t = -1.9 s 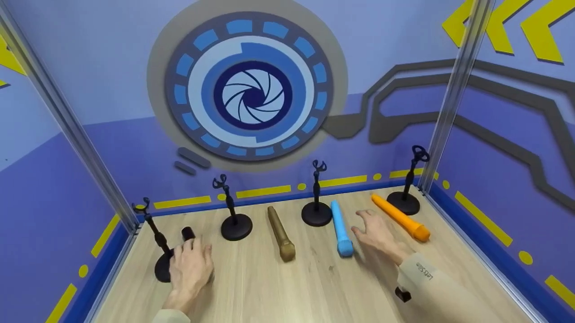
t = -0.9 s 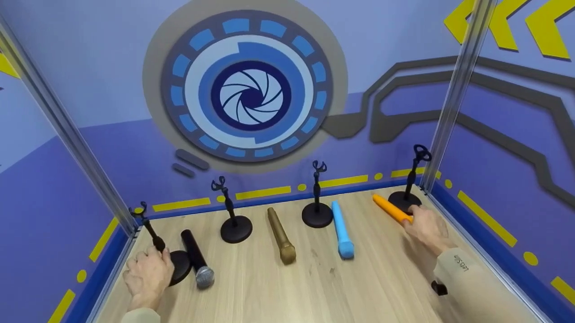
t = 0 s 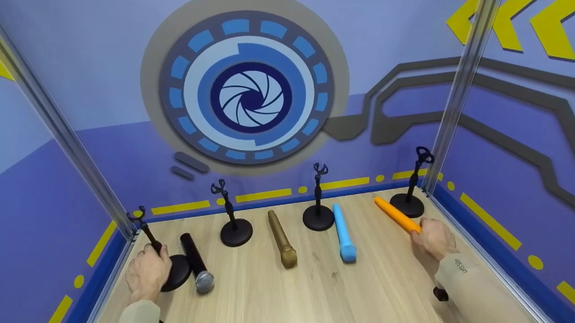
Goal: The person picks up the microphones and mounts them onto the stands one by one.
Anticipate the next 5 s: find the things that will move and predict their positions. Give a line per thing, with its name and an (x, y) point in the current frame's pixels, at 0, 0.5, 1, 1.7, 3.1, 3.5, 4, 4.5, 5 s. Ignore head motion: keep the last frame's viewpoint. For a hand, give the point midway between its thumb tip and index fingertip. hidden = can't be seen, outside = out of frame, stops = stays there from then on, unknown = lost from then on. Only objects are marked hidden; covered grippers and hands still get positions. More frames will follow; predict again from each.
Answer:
orange microphone: (402, 218) (403, 227) (401, 231) (397, 239) (395, 250) (394, 251) (394, 252) (389, 250) (376, 248)
black microphone stand: (159, 249) (159, 252) (158, 257) (161, 261) (164, 264) (165, 265) (169, 266) (176, 268) (182, 268)
black microphone with silver head: (196, 262) (196, 262) (196, 262) (196, 262) (196, 262) (198, 271) (203, 269) (208, 266) (211, 262)
left hand: (162, 250) (162, 252) (164, 259) (167, 264) (173, 265) (174, 265) (178, 268) (185, 270) (192, 271)
right hand: (419, 235) (415, 241) (410, 246) (403, 255) (392, 251) (393, 253) (396, 249) (391, 248) (381, 249)

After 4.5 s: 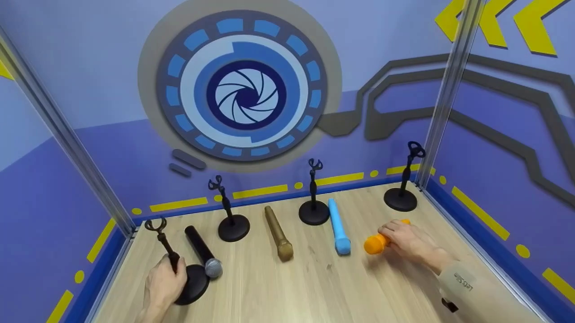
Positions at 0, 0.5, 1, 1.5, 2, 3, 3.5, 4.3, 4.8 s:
orange microphone: (381, 240) (368, 239) (360, 238) (355, 235) (347, 234) (330, 232) (320, 225) (305, 219) (299, 213)
black microphone stand: (174, 261) (181, 261) (188, 262) (195, 263) (206, 264) (227, 265) (241, 266) (265, 265) (280, 265)
black microphone with silver head: (204, 252) (208, 250) (212, 248) (216, 243) stops
left hand: (183, 264) (190, 265) (197, 265) (204, 265) (217, 267) (239, 267) (253, 269) (277, 270) (291, 270)
right hand: (385, 240) (374, 241) (366, 240) (361, 239) (354, 237) (333, 236) (321, 230) (302, 224) (294, 220)

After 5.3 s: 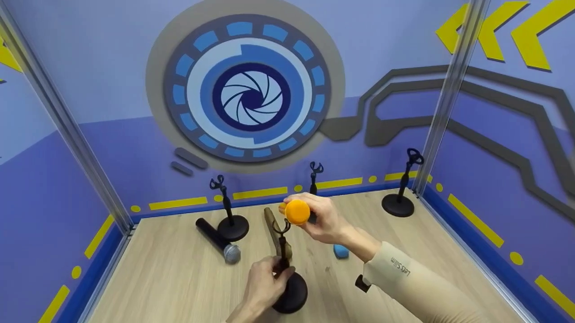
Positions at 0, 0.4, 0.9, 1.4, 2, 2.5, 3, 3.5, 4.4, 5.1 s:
orange microphone: (297, 213) (295, 211) (278, 220) (280, 217) (282, 218) (284, 223) stops
right hand: (291, 214) (287, 216) (277, 219) (277, 226) (277, 227) (277, 227) (278, 228) (280, 233) (283, 231) (292, 233)

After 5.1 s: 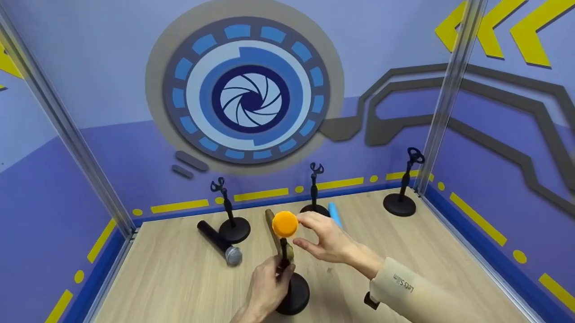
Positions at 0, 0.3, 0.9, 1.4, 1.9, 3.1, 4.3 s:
orange microphone: (285, 224) (285, 224) (284, 224) (284, 224) (283, 227) (284, 242) (286, 241)
right hand: (293, 235) (298, 245) (299, 279) (294, 294) stops

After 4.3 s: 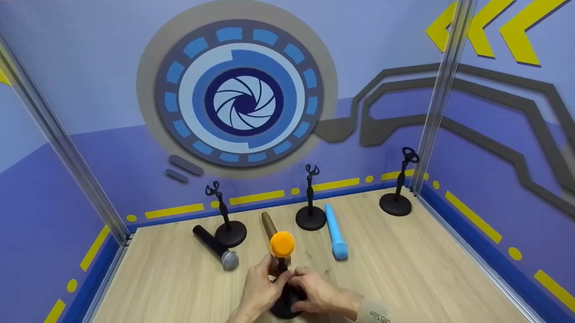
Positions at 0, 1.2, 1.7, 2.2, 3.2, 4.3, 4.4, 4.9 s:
orange microphone: (282, 244) (283, 243) (282, 244) (280, 241) (279, 231) stops
left hand: (292, 271) (290, 261) (290, 258) stops
right hand: (290, 299) (286, 275) (282, 270) stops

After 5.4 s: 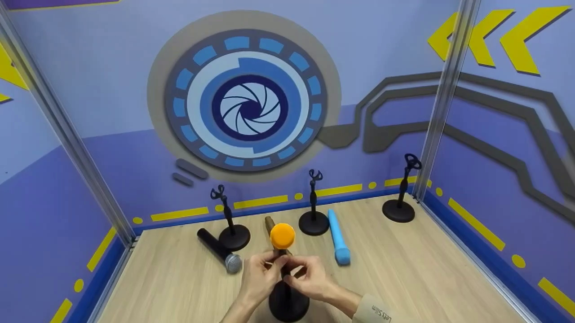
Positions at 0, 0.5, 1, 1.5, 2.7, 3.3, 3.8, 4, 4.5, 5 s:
left hand: (293, 259) (293, 259) (293, 258) (292, 258) (293, 259) (292, 260) (288, 280) (287, 288) (291, 297) (290, 299)
right hand: (285, 274) (285, 274) (287, 272) (285, 272) (287, 275) (287, 274) (293, 280) (292, 286) (291, 301) (289, 302)

